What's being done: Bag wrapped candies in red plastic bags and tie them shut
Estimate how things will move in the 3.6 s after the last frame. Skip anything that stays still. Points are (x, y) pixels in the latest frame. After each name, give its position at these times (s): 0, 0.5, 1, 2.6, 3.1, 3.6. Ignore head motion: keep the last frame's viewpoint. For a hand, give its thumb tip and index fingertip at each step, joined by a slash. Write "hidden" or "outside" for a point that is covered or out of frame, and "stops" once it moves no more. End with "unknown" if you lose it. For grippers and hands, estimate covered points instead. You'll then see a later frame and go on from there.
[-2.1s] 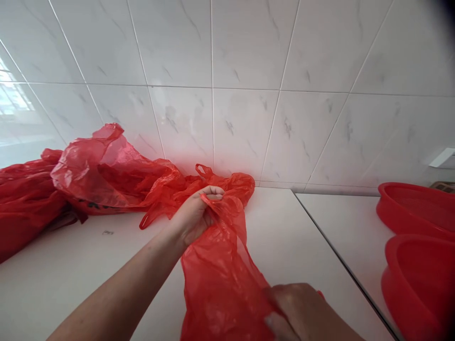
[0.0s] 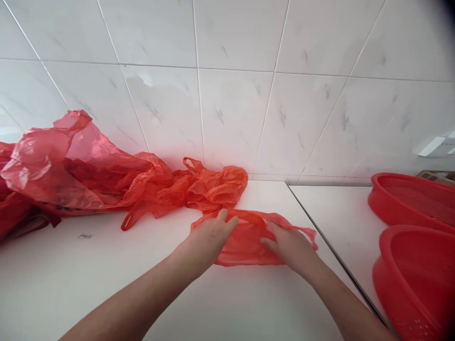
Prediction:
red plastic bag: (249, 239) (259, 244) (237, 237) (242, 244) stops
handful of wrapped candies: hidden hidden hidden (443, 328) (437, 295) (431, 265)
left hand: (209, 246)/(235, 228) (241, 244)/(253, 238) (231, 284)/(242, 286) (221, 230)/(210, 216) (222, 231)/(211, 217) (222, 232)/(214, 220)
right hand: (266, 238)/(263, 226) (280, 240)/(276, 251) (259, 234)/(254, 220) unknown

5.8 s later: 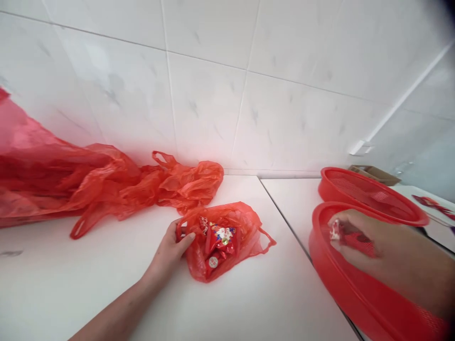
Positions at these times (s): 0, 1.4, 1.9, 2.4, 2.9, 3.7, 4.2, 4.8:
red plastic bag: (222, 241) (198, 221) (197, 210) (209, 208) (210, 225) (212, 223) (219, 221) (233, 235)
left hand: (196, 231)/(191, 220) (148, 172)/(145, 183) (140, 138)/(139, 150) (204, 151)/(199, 152) (222, 179)/(226, 171) (212, 195)/(209, 199) (204, 240)/(197, 245) (245, 262)/(238, 213)

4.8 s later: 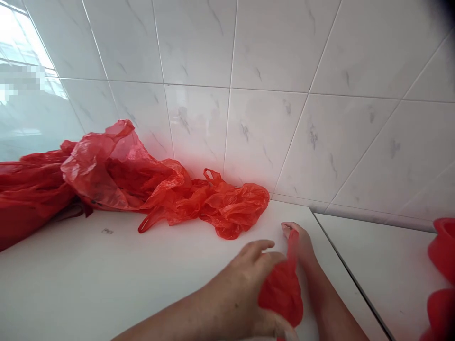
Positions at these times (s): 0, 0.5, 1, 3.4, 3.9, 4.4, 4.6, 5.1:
red plastic bag: (282, 292) (200, 290) (53, 275) (70, 255) stops
red plastic bag: (244, 207) (244, 207) (244, 207) (275, 247) (272, 254) (263, 258) (259, 256) (259, 256)
left hand: outside/(288, 259) (186, 275)/(215, 279) (91, 239)/(113, 222) (239, 260)/(250, 253) (245, 283)/(254, 251) (229, 260)/(241, 261) stops
right hand: (283, 226)/(281, 228) (281, 229)/(279, 229) (245, 221)/(240, 203) (351, 267)/(342, 260) (271, 255)/(261, 257) (277, 238)/(283, 257) (277, 238)/(283, 260) (280, 238)/(285, 265)

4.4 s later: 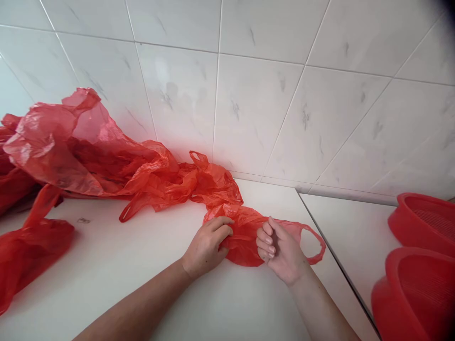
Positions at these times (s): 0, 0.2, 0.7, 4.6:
red plastic bag: (252, 237) (249, 236) (249, 236) (240, 243)
left hand: (219, 241)/(231, 241) (219, 239)/(231, 241) (218, 241)/(229, 241) (202, 243)/(198, 245)
right hand: (267, 217)/(271, 235) (266, 218)/(271, 237) (269, 217)/(274, 241) (303, 273)/(285, 272)

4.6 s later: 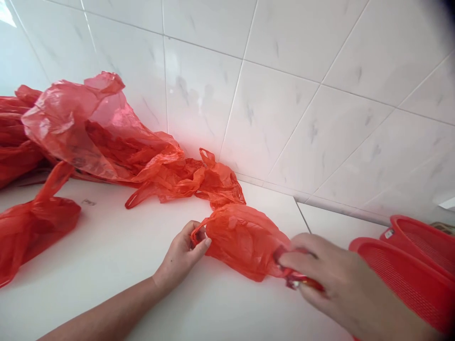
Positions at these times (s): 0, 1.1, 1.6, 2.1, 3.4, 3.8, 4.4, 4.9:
red plastic bag: (243, 241) (250, 237) (250, 238) (248, 238) (251, 237) (250, 238) (248, 236) (281, 255)
handful of wrapped candies: (297, 275) (245, 232) (245, 232) (245, 232) (245, 232) (245, 232) (245, 232) hidden
handful of wrapped candies: hidden hidden hidden (353, 267) (258, 242) (258, 242) hidden hidden
left hand: (209, 236)/(205, 238) (209, 240)/(207, 245) (208, 238)/(207, 243) (208, 239)/(208, 243) (209, 239)/(208, 241) (210, 239)/(209, 243) (217, 199)/(207, 204) (237, 149)/(226, 154)

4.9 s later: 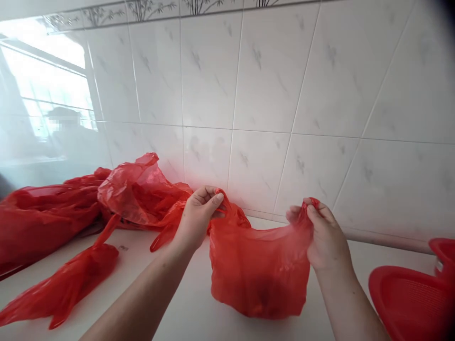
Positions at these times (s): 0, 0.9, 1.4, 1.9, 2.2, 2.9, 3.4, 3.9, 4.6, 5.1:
red plastic bag: (259, 265) (260, 268) (258, 269) (258, 267) (256, 268) (263, 275) (185, 270) (97, 275) (97, 264) (97, 264)
red plastic bag: (228, 217) (228, 217) (228, 217) (228, 217) (228, 217) (228, 217) (228, 217) (228, 217) (241, 229) (247, 240)
left hand: (225, 194)/(220, 197) (261, 241)/(259, 223) (242, 237)/(245, 241) (242, 243)/(243, 247) (226, 274)/(228, 280) (260, 295)/(258, 238) (180, 244)/(180, 243) (113, 239)/(124, 230) (238, 262)/(242, 235) (220, 247)/(229, 234)
right hand: (306, 203)/(305, 203) (258, 219)/(252, 227) (259, 240)/(254, 239) (262, 232)/(252, 225) (276, 233)/(269, 229) (277, 244)/(274, 244) (276, 247)/(274, 246) (264, 244)/(268, 235) (258, 254)/(255, 240) (280, 242)/(279, 250)

